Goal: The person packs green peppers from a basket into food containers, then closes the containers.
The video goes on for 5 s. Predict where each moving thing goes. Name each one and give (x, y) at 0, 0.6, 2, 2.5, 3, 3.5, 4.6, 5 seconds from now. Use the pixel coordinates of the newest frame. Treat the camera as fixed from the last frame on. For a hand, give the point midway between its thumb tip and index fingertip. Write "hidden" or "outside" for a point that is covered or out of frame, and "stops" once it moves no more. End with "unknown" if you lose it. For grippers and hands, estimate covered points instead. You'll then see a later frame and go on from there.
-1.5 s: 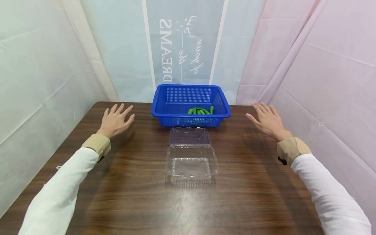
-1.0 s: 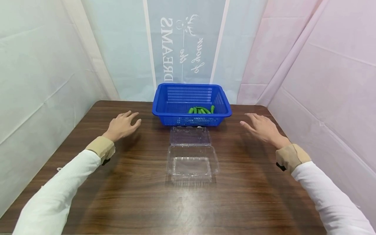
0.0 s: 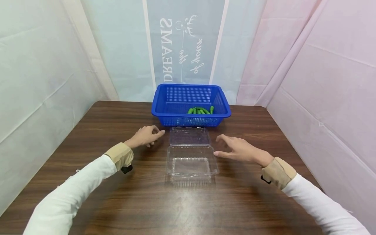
clear plastic clamshell container: (191, 155) (191, 155) (192, 155) (191, 152) (188, 146) (187, 143) stops
left hand: (164, 134) (173, 141) (171, 145) (171, 142) (169, 135) (173, 139) stops
right hand: (219, 148) (213, 155) (214, 159) (213, 156) (209, 149) (206, 145) (209, 120) (208, 106)

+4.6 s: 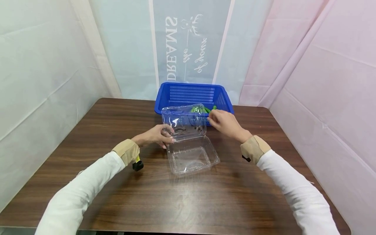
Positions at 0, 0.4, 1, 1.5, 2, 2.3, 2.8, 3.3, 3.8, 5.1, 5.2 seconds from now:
curved green pepper: hidden hidden hidden hidden hidden hidden hidden (209, 106) (213, 104) (198, 135) (195, 137)
right hand: (212, 119) (211, 106) (210, 112) (208, 114) (209, 114) (209, 114) (211, 114) (212, 105) (216, 104) (199, 138) (196, 141)

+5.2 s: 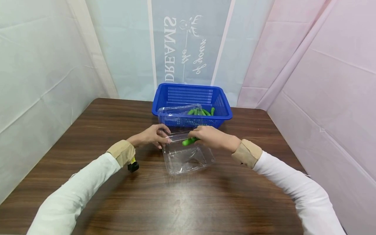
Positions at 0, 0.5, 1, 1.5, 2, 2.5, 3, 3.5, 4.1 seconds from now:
curved green pepper: (193, 140) (186, 152) stops
right hand: (194, 144) (191, 155) (189, 155) (189, 155) (190, 146) (207, 124) (212, 115) (207, 112) (205, 114)

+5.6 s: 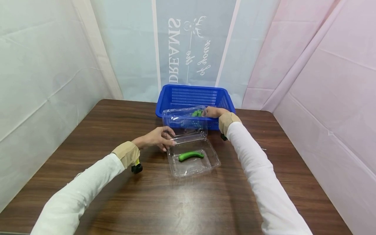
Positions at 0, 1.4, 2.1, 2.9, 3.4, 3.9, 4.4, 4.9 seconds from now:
curved green pepper: hidden hidden (212, 116) (216, 104) (222, 109) (213, 127) (203, 142) (196, 154)
right hand: (205, 116) (209, 118) (212, 112) (219, 102) (224, 109) (213, 127) (204, 144) (197, 156)

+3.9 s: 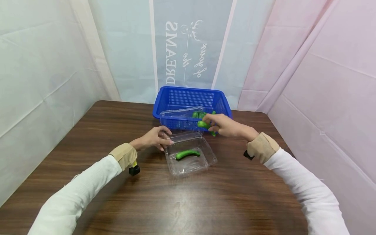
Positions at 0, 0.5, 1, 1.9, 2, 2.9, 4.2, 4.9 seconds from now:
curved green pepper: (207, 127) (198, 141) (191, 153) (192, 158) stops
right hand: (208, 126) (199, 143) (192, 155) (195, 160) (195, 159) (196, 159) (204, 141) (212, 127)

